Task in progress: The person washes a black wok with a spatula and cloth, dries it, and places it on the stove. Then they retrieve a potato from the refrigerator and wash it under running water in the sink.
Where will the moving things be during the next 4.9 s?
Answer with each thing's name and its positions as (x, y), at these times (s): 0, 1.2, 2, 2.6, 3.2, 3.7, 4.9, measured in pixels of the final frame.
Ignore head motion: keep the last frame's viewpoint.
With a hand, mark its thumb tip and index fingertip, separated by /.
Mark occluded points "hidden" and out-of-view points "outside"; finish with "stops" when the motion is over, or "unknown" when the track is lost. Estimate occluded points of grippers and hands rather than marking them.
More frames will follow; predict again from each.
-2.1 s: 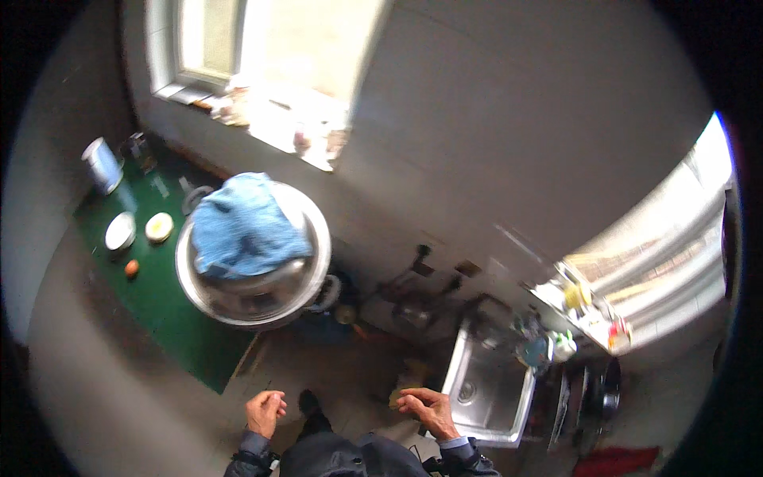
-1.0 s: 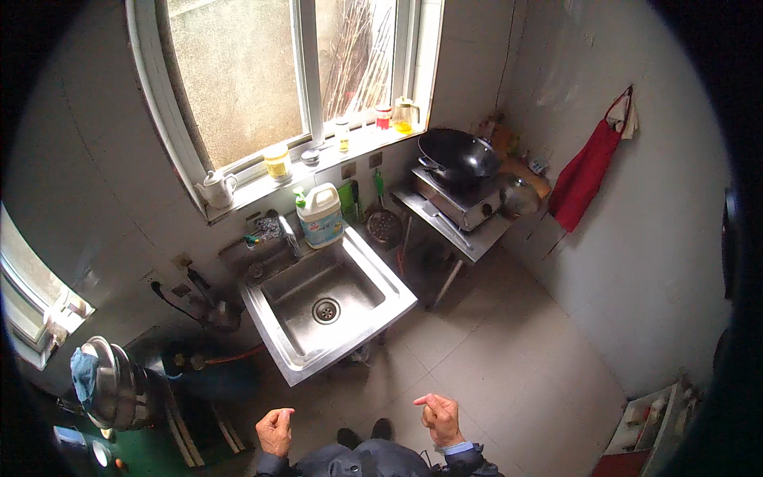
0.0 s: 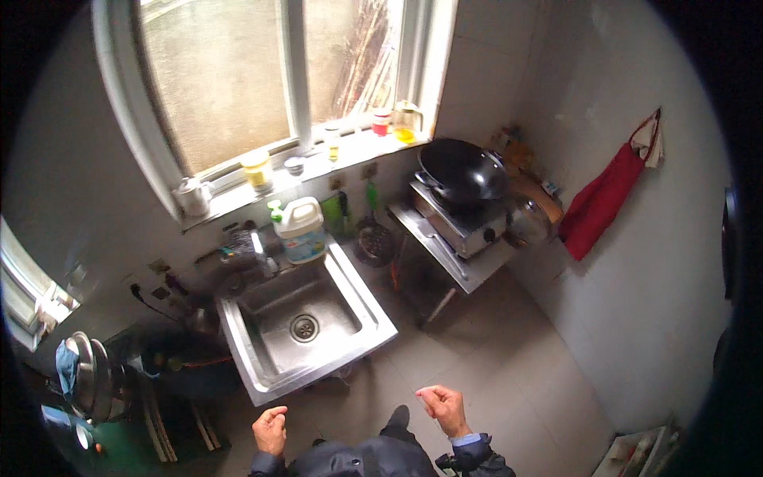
glass jug of yellow oil: (405, 123) (405, 123) (405, 123) (405, 123) (405, 123) (405, 123) (467, 171)
left hand: (282, 414)/(287, 412) (362, 391)/(360, 390) (412, 345)/(416, 347) (444, 311)/(448, 315) (439, 315)/(443, 318) (437, 370)/(437, 370) (438, 344)/(443, 345)
right hand: (423, 393)/(418, 397) (444, 306)/(442, 310) (534, 219)/(536, 207) (527, 218)/(526, 210) (518, 171)/(515, 165) (414, 122)/(411, 124) (447, 161)/(453, 160)

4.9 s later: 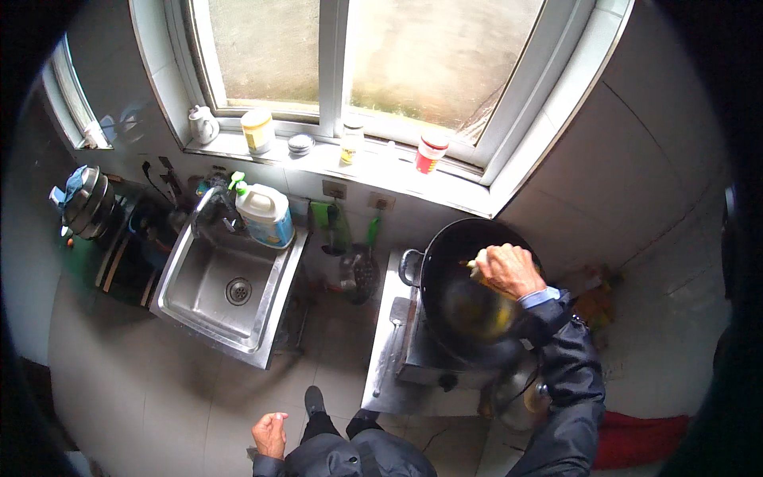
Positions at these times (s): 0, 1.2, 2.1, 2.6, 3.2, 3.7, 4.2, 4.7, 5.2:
metal wok lid: (522, 398) (522, 398) (522, 398) (522, 398) (522, 398) (522, 398) (522, 398) (522, 398) (540, 394)
glass jug of yellow oil: (486, 298) (499, 187) (479, 179) (483, 186) (487, 208) (488, 180) stops
left hand: (278, 414)/(286, 418) (274, 410)/(282, 415) (270, 417)/(278, 421) (274, 412)/(282, 417) (278, 410)/(285, 415) (271, 421)/(280, 425) (270, 420)/(279, 424) (287, 404)/(292, 409) (305, 407)/(309, 413)
right hand: (480, 261)/(494, 265) (528, 181)/(519, 189) (500, 172)/(489, 180) (509, 177)/(502, 185) (513, 189)/(509, 202) (514, 168)/(508, 177) (500, 175)/(490, 181) (549, 362)/(561, 351) (550, 398)/(554, 391)

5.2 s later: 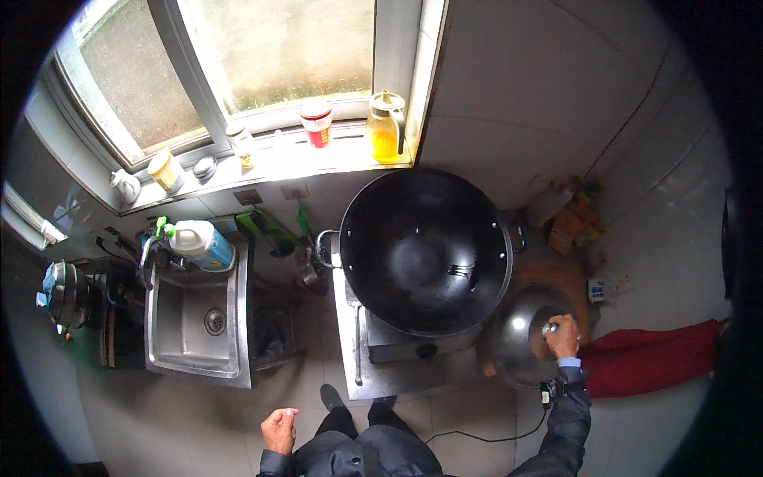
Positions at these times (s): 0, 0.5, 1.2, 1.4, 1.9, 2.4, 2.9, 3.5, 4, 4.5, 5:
metal wok lid: (533, 334) (563, 338) (447, 311) (446, 320) outside hidden hidden hidden hidden hidden hidden
left hand: (289, 410)/(296, 414) (298, 421)/(306, 424) outside outside outside outside outside unknown
right hand: (550, 332)/(553, 324) (582, 269)/(582, 253) (480, 242)/(478, 228) (482, 246)/(479, 225) outside/(280, 471) outside unknown

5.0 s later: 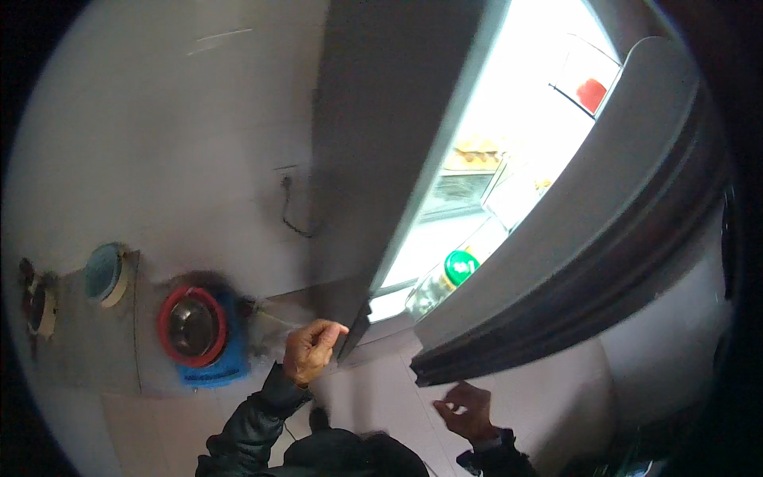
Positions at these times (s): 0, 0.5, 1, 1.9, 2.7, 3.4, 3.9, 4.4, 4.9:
grey upper refrigerator door: (572, 227) (564, 232) (538, 259) (504, 260) (489, 230) (447, 182) (338, 128) (338, 128) hidden
large yellow potato: hidden (384, 249) (384, 249) (415, 246) (327, 218) (330, 367) (618, 337) (661, 377) (670, 405)
left hand: (333, 325)/(340, 332) (377, 242)/(384, 237) (401, 263)/(417, 247) (399, 279)/(415, 256) (305, 231)/(357, 230) (296, 407)/(337, 326) (577, 343)/(579, 327) (637, 371)/(636, 374) (660, 405)/(657, 410)
right hand: (432, 401)/(442, 398) (455, 399)/(463, 377) (462, 383)/(480, 375) (478, 362)/(489, 357) (456, 362)/(461, 357) (412, 352)/(419, 340) (558, 376)/(559, 372) (609, 415)/(609, 415) (636, 436)/(636, 436)

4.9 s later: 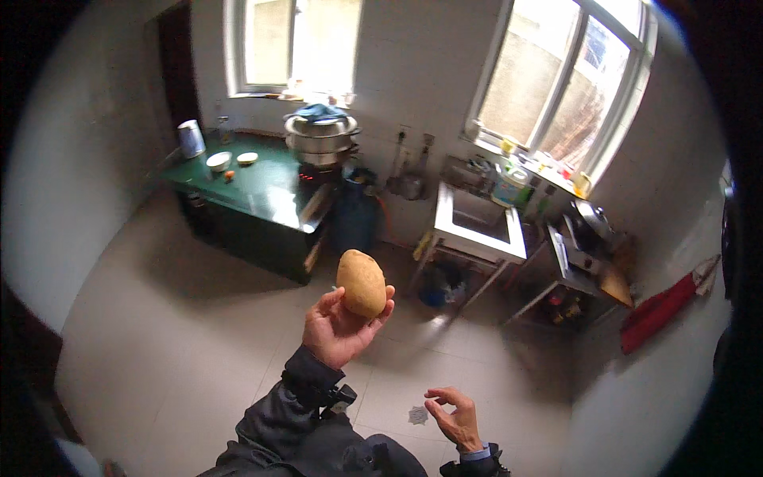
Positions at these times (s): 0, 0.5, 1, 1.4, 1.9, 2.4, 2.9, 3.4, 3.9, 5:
large yellow potato: (361, 284) (465, 228) (482, 218) (482, 223) (483, 237) (481, 253) (482, 264) (491, 269) (485, 257) (490, 270)
chrome faucet: (486, 176) (486, 176) (486, 176) (486, 176) (502, 197) (508, 241) stops
left hand: (341, 288)/(367, 274) (454, 219)/(468, 226) (472, 214)/(484, 217) (475, 220)/(484, 222) (476, 234)/(481, 233) (473, 248)/(472, 250) (471, 256)/(468, 263) (483, 258)/(480, 262) (492, 253)/(481, 246) (490, 263)/(483, 261)
right hand: (428, 403)/(431, 394) (494, 328)/(497, 323) (517, 242)/(520, 239) (501, 219)/(502, 216) (488, 222)/(483, 215) (484, 248)/(478, 249) (486, 247)/(479, 252) (493, 255)/(486, 264) (492, 256)/(483, 267) (497, 264)/(488, 273)

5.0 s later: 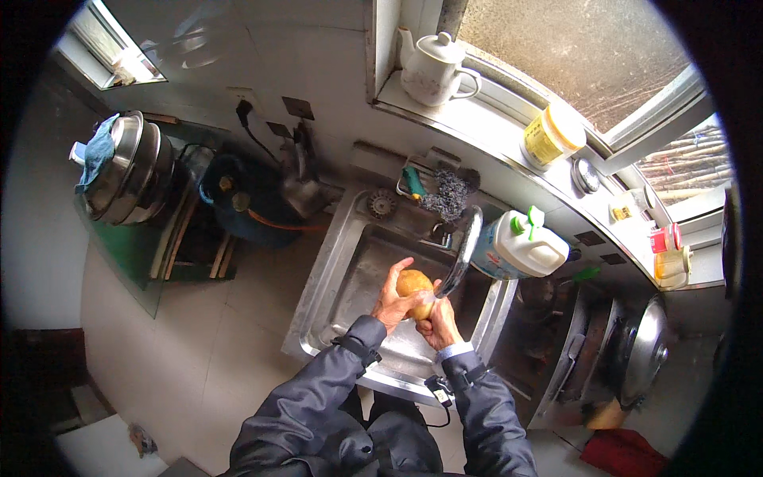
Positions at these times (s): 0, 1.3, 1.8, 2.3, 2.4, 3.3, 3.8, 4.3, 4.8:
left hand: (416, 284)/(412, 267) (407, 276)/(412, 274) (412, 282)/(414, 277) (418, 280)/(414, 275) (407, 271)/(412, 274) (411, 277)/(419, 264) (410, 275)/(413, 272) (403, 268)/(406, 267) (395, 269)/(405, 271)
right hand: (435, 283)/(416, 293) (427, 294)/(413, 297) (431, 288)/(426, 292) (422, 299)/(423, 284) (408, 310)/(419, 281) (445, 284)/(427, 298) (435, 290)/(417, 304) (414, 308)/(416, 299) (413, 312)/(418, 288)

